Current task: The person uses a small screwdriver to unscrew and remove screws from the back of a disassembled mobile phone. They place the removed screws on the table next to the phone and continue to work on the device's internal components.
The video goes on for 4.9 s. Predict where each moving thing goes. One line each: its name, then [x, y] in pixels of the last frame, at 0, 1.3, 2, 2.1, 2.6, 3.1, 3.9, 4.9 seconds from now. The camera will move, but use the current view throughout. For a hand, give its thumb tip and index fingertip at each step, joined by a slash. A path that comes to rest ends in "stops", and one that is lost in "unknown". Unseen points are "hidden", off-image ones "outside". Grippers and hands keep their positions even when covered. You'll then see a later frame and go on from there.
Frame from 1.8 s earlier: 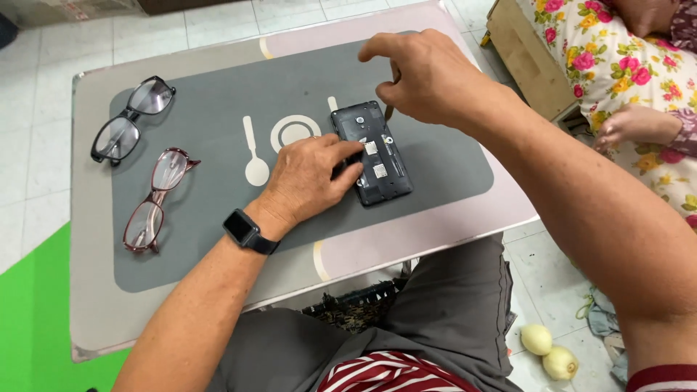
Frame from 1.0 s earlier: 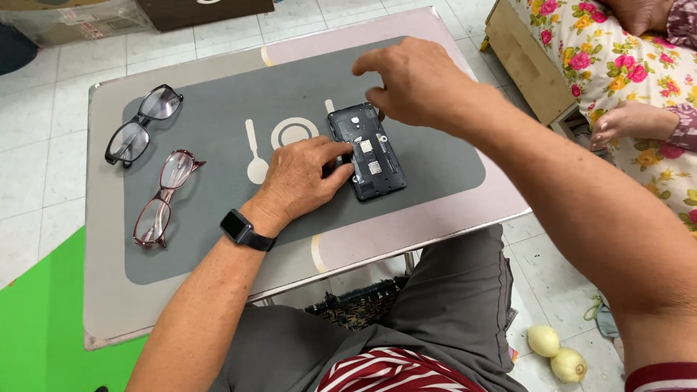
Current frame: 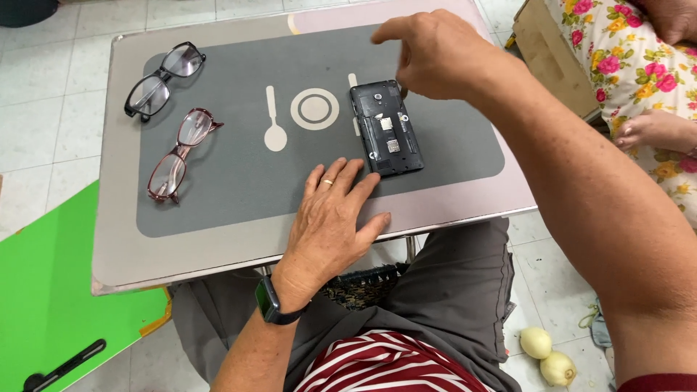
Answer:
small brass-coloured screwdriver: [404, 89] [413, 73] [414, 75] [410, 86] [410, 82] [404, 90] stops
left hand: [384, 217]/[374, 177] [391, 226]/[385, 184] stops
right hand: [419, 63]/[375, 44] [420, 67]/[386, 35] [416, 62]/[390, 36] [417, 68]/[384, 34] [407, 56]/[390, 41] [417, 70]/[374, 33] [405, 66]/[384, 52] [418, 74]/[374, 38]

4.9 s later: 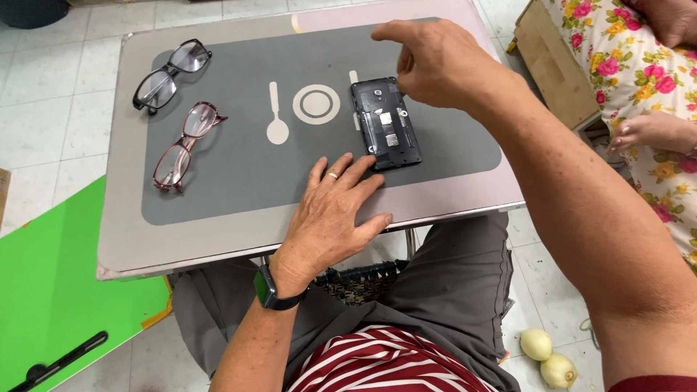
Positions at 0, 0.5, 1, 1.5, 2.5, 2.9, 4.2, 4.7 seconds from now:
small brass-coloured screwdriver: [404, 87] [402, 84] [409, 79] [410, 76] [412, 78] [413, 77] [415, 68] [417, 64]
left hand: [386, 218]/[382, 181] [387, 219]/[380, 182] [386, 218]/[381, 182] [387, 218]/[382, 182] [387, 218]/[381, 183] [387, 217]/[381, 183] [377, 219]/[377, 183] [376, 124]/[374, 76]
right hand: [417, 70]/[375, 35] [405, 60]/[377, 50] [414, 53]/[391, 38] [420, 65]/[380, 40] [414, 62]/[394, 44] [413, 62]/[394, 35] [415, 62]/[395, 29] [417, 60]/[404, 34]

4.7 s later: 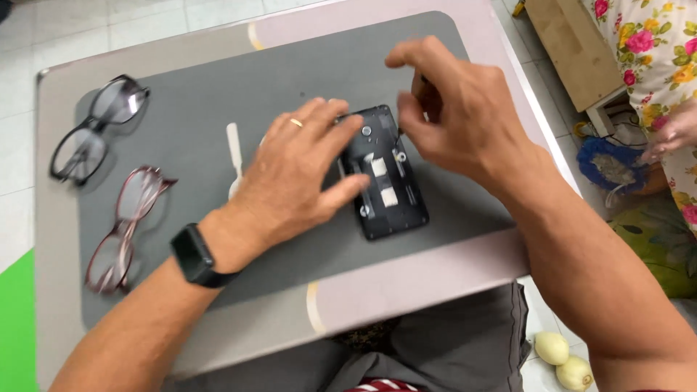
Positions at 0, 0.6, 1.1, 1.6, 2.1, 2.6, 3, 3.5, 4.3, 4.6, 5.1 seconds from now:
small brass-coloured screwdriver: [414, 103] [417, 105] [429, 106] [418, 104] [429, 104] [427, 103] [431, 104] [425, 106] [425, 106] [430, 104] [435, 108]
left hand: [364, 181]/[357, 119] [351, 154]/[344, 117] [329, 147]/[328, 117] [330, 147]/[329, 118] [329, 145]/[332, 117] [331, 147]/[332, 117] stops
right hand: [413, 97]/[394, 66] [402, 99]/[395, 80] [405, 98]/[409, 69] [397, 94]/[396, 77] [408, 97]/[409, 71] [419, 91]/[405, 67] [409, 100]/[411, 67] [417, 94]/[399, 67] [432, 108]/[397, 71] [430, 88]/[407, 73] [430, 90]/[414, 75]

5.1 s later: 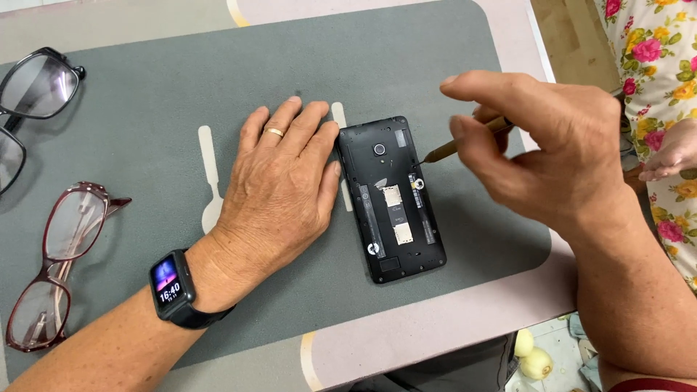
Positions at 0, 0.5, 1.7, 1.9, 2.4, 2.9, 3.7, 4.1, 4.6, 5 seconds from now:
small brass-coloured screwdriver: [470, 136] [472, 136] [466, 139] [471, 134] [471, 134] [470, 135] [469, 137] [464, 143] [468, 138] [447, 129]
right hand: [465, 111]/[451, 93] [440, 122]/[448, 96] [465, 124]/[442, 98] [447, 118]/[454, 85] [451, 123]/[446, 90] [444, 124]/[447, 90] [458, 123]/[443, 92] [459, 135]/[435, 103] [452, 127]/[442, 94] [445, 142]/[405, 110]

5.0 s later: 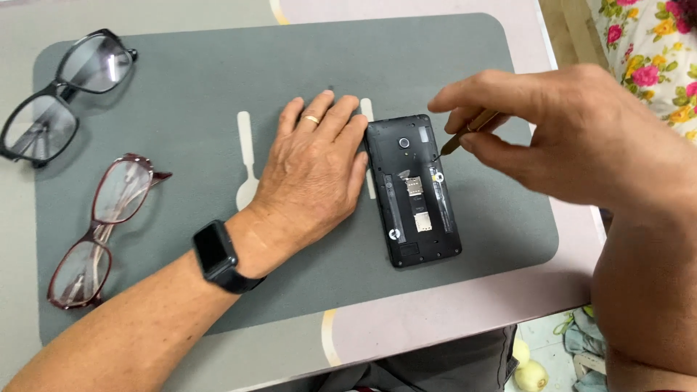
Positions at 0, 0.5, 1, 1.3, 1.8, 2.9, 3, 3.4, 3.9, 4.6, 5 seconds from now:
small brass-coloured screwdriver: [474, 124] [481, 114] [485, 110] [483, 109] [476, 116] [479, 118] [476, 119] [472, 123] [468, 129] [473, 124] [477, 121]
right hand: [470, 137]/[438, 105] [463, 108]/[464, 86] [464, 100]/[454, 74] [460, 106]/[454, 78] [476, 118]/[451, 80] [453, 110]/[455, 88] [471, 113]/[446, 83] [471, 120]/[437, 99] [460, 119]/[431, 118] [442, 120]/[442, 97] [449, 116]/[447, 89]

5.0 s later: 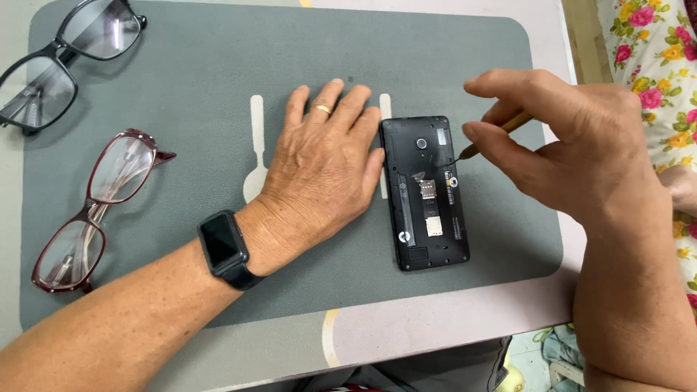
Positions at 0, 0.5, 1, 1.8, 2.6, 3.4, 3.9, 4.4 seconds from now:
small brass-coloured screwdriver: [502, 128] [500, 134] [500, 133] [501, 130] [505, 136] [506, 147] stops
right hand: [472, 120]/[476, 92] [472, 116]/[476, 95] [511, 120]/[472, 99] [478, 126]/[478, 100] [478, 123]/[487, 95] [480, 128]/[493, 116] [495, 127]/[496, 112] [492, 128]/[498, 111]

